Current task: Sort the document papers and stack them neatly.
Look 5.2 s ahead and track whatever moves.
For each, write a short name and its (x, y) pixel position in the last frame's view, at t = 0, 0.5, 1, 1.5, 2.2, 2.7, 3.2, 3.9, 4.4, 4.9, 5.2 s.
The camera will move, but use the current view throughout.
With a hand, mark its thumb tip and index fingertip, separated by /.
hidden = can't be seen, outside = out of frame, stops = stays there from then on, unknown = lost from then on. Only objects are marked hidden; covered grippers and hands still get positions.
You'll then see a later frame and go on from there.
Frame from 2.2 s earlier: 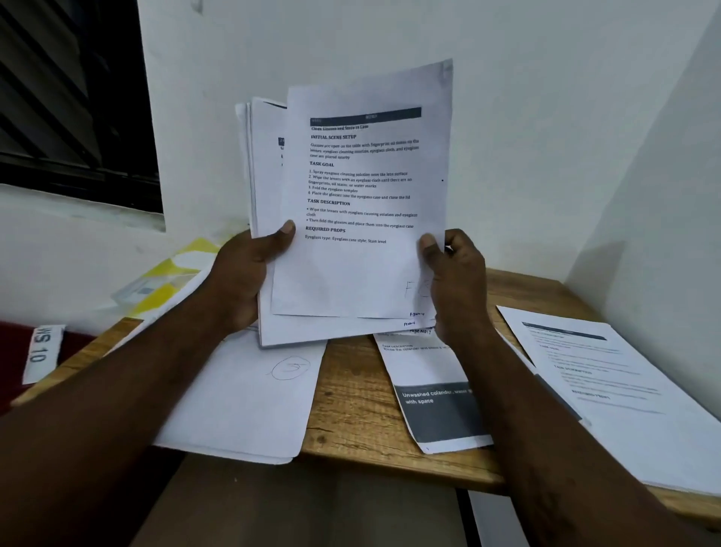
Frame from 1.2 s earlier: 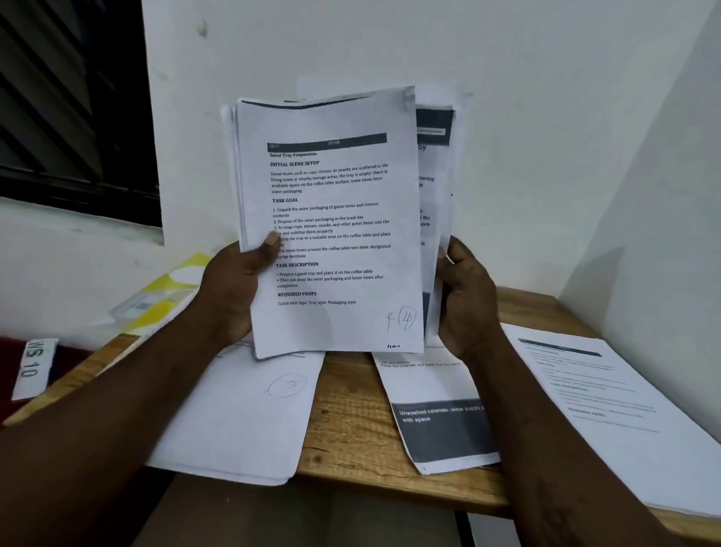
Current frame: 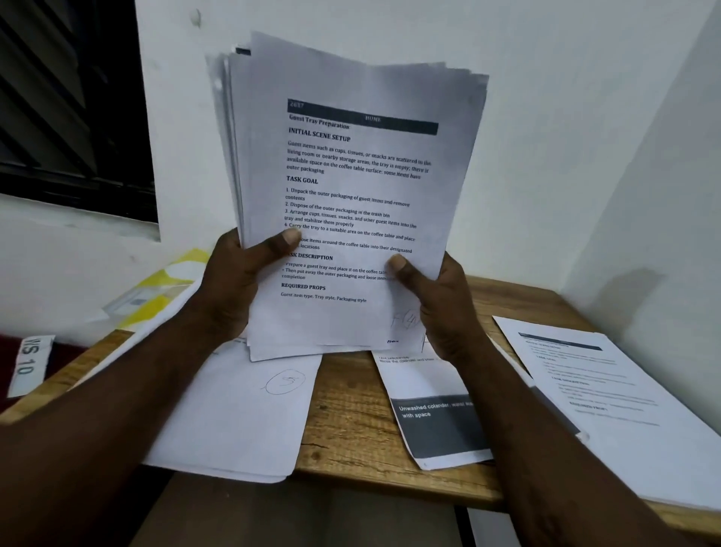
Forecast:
stack of printed papers: (349, 209) (363, 213) (360, 217) (334, 226) (338, 232) (336, 226) (332, 216) (340, 227) (351, 228) (429, 225) (530, 241)
guest tray task sheet: (351, 209) (365, 213) (361, 217) (397, 204) (406, 206) (510, 220) (477, 225) (420, 342) (422, 355) (550, 384) (651, 418)
oil refill task sheet: hidden hidden hidden hidden (330, 187) (366, 204) (371, 187) (375, 202) (398, 190) (532, 202) (654, 239)
kitchen task sheet 2946: hidden hidden hidden (296, 191) (300, 197) (291, 190) (271, 185) (282, 203) (298, 190) (424, 218) (538, 237)
left hand: (298, 237)/(296, 219) (311, 259)/(314, 239) (316, 266)/(316, 239) (306, 244)/(312, 239) (296, 236)/(302, 242) (290, 234)/(296, 237) (278, 230)/(290, 228) (284, 236)/(292, 233) (301, 230)/(317, 226) (404, 221)/(404, 227) (503, 242)/(491, 246)
right hand: (392, 259)/(395, 242) (399, 262)/(397, 248) (396, 263)/(395, 250) (421, 247)/(436, 245) (448, 238)/(445, 254) (541, 274)/(547, 269) (471, 250)/(467, 241) (426, 231)/(413, 231) (442, 238)/(453, 249) (611, 246)/(620, 269) outside

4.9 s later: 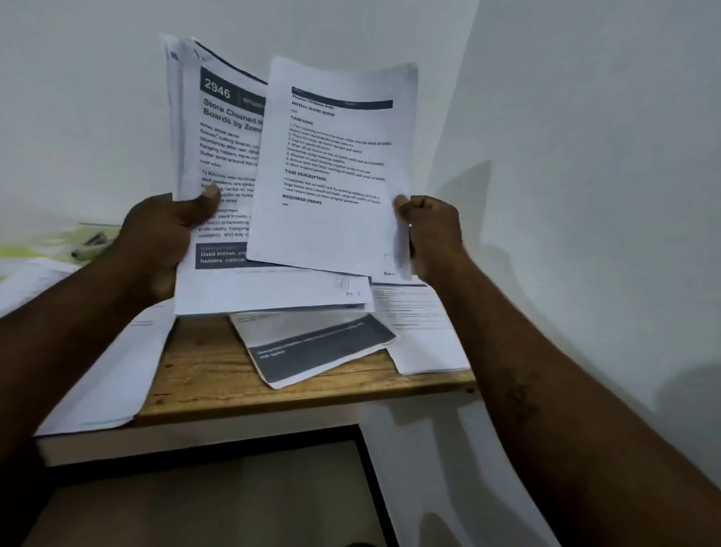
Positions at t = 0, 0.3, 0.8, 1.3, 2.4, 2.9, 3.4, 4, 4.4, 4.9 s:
stack of printed papers: (248, 192) (331, 200) (310, 187) (256, 176) (347, 203) (327, 204) (307, 193) (345, 207) (355, 215) (354, 219)
guest tray task sheet: (360, 308) (422, 317) hidden hidden hidden hidden (382, 264) (401, 297) (410, 311) (408, 318)
oil refill task sheet: (336, 169) (430, 195) (395, 179) (341, 173) (436, 222) (430, 296) (420, 317) (431, 319) (453, 323) (454, 326)
kitchen task sheet 2946: (242, 186) (336, 196) (305, 187) (250, 170) (350, 203) (329, 204) (307, 193) (346, 207) (356, 215) (356, 219)
left hand: (219, 189)/(228, 195) (306, 201)/(305, 206) (299, 184)/(299, 192) (262, 175)/(259, 182) (337, 206)/(334, 207) (299, 204)/(294, 223) (275, 202)/(276, 210) (314, 212)/(311, 212) (328, 215)/(322, 225) (330, 221)/(320, 226)
right hand: (394, 200)/(399, 217) (479, 215)/(484, 223) (453, 199)/(460, 203) (406, 196)/(417, 197) (491, 256)/(493, 243) (489, 314)/(485, 311) (488, 325)/(486, 320) (476, 345)/(472, 344) (442, 386)/(447, 355) (431, 387)/(439, 357)

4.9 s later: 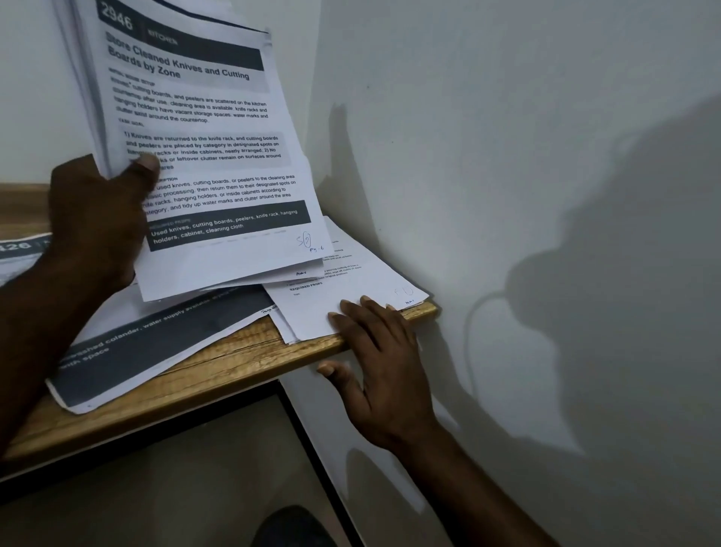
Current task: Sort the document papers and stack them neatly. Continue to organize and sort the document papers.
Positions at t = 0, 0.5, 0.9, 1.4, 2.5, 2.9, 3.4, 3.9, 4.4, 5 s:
stack of printed papers: (203, 147) (202, 146) (205, 144) (227, 147) (230, 140) (166, 108) (171, 112) (183, 120) (187, 119) (201, 133)
guest tray task sheet: (299, 272) (299, 271) (299, 273) (325, 282) (360, 218) (356, 137) (332, 251) (334, 272) (317, 281) (326, 281)
oil refill task sheet: (338, 282) (333, 286) (329, 288) (316, 295) (316, 295) (316, 295) hidden hidden hidden hidden
kitchen task sheet 2946: (205, 147) (204, 146) (205, 144) (227, 147) (230, 140) (169, 109) (171, 112) (185, 120) (190, 118) (201, 133)
left hand: (158, 150)/(152, 160) (152, 150)/(153, 156) (152, 146)/(152, 153) (171, 161)/(172, 152) (167, 159)/(173, 154) (121, 138)/(123, 127) (122, 144)/(122, 132) (135, 148)/(136, 139) (138, 148)/(138, 139) (147, 155)/(147, 148)
right hand: (328, 352)/(337, 313) (320, 354)/(330, 315) (317, 354)/(327, 315) (365, 281)/(364, 262) (367, 193)/(370, 177) (405, 136)/(406, 110) (376, 232)/(375, 222) (370, 248)/(373, 233) (327, 272)/(333, 245) (306, 342)/(302, 291)

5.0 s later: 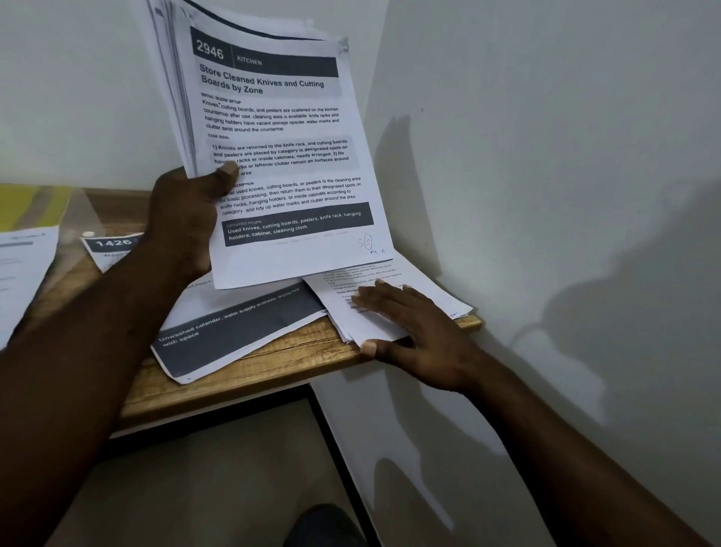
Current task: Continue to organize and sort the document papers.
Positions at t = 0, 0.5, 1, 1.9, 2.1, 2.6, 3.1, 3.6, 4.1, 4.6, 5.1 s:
stack of printed papers: (282, 152) (279, 148) (281, 149) (276, 138) (272, 129) (269, 132) (277, 149) (268, 126) (278, 115) (220, 123) (81, 166)
kitchen task sheet 2946: (282, 152) (281, 148) (283, 149) (278, 138) (275, 129) (272, 136) (277, 153) (268, 130) (281, 115) (223, 123) (161, 107)
left hand: (239, 170)/(236, 164) (239, 168)/(234, 164) (239, 168)/(235, 165) (234, 158)/(233, 151) (228, 156)/(224, 148) (222, 153)/(215, 155) (241, 173)/(236, 174) (227, 158)/(218, 154) (227, 162)/(233, 148) (152, 163)/(172, 152) (4, 178)/(33, 174)
right hand: (364, 342)/(357, 296) (348, 337)/(346, 296) (342, 335)/(342, 298) (329, 170)/(339, 153) (321, 169)/(329, 157) (302, 192)/(314, 170) (308, 191)/(318, 177) (301, 179)/(311, 169) (323, 172)/(325, 148) (300, 172)/(317, 157) (244, 174)/(252, 176)

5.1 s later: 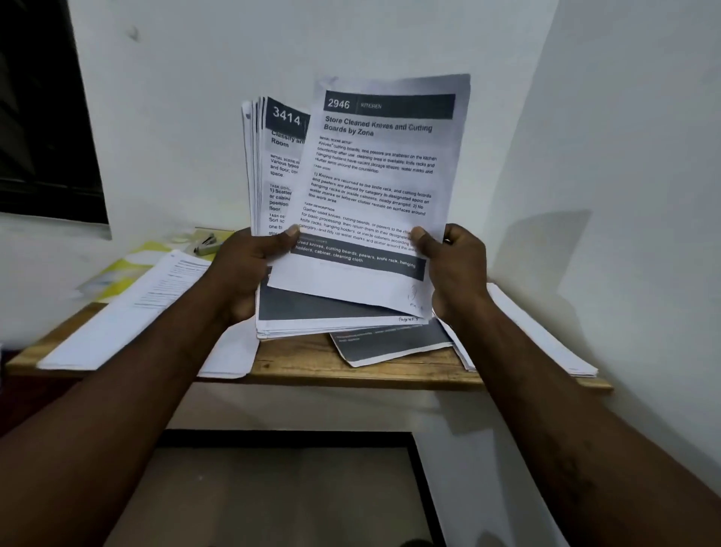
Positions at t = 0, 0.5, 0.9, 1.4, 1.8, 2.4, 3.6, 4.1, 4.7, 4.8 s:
stack of printed papers: (327, 226) (291, 206) (298, 205) (286, 205) (277, 201) (289, 209) (302, 223) (314, 218) (307, 209) (302, 205)
kitchen task sheet 2946: (372, 194) (336, 185) (342, 192) (332, 192) (318, 182) (335, 191) (372, 205) (438, 187) (446, 185) (446, 183)
living room task sheet 3414: (287, 197) (253, 180) (271, 187) (264, 189) (249, 185) (265, 195) (297, 223) (316, 218) (308, 209) (303, 205)
colander task sheet 1426: (381, 336) (381, 336) (381, 336) (365, 317) (354, 316) (367, 327) stops
left hand: (297, 231)/(304, 229) (270, 221)/(268, 214) (287, 219)/(282, 216) (281, 229)/(278, 222) (273, 223)/(267, 219) (283, 229)/(278, 222) (278, 222)/(288, 227) (274, 219)/(279, 224) (266, 215)/(273, 218) (262, 212)/(272, 215)
right hand: (410, 233)/(414, 235) (391, 226)/(391, 237) (401, 233)/(401, 253) (384, 331)/(377, 320) (349, 357)/(350, 328) (436, 225)/(418, 246) (402, 236)/(403, 239) (441, 231)/(434, 235) stops

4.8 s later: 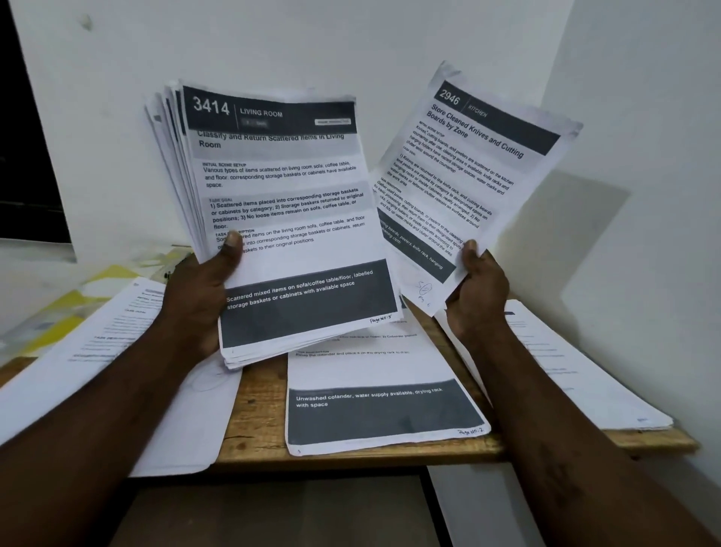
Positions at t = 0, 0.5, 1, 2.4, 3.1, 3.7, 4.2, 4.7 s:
stack of printed papers: (287, 220) (290, 214) (294, 213) (313, 222) (291, 230) (299, 215) (305, 218) (313, 233)
kitchen task sheet 2946: (464, 186) (413, 190) (413, 206) (413, 193) hidden hidden (410, 195) hidden
living room task sheet 3414: (290, 220) (292, 214) (296, 213) (316, 222) (380, 196) (447, 227) (434, 218) (420, 268)
left hand: (236, 232)/(250, 233) (232, 230)/(246, 229) (241, 234)/(258, 234) (258, 236)/(267, 242) (253, 232)/(268, 248) (238, 228)/(254, 230) (244, 231)/(255, 227) (252, 230)/(254, 233)
right hand: (464, 245)/(449, 245) (426, 250)/(408, 250) (405, 253)/(396, 251) (389, 274)/(389, 264) (404, 257)/(414, 260) (467, 254)/(461, 277) (411, 262)/(407, 254) (402, 271)/(398, 258)

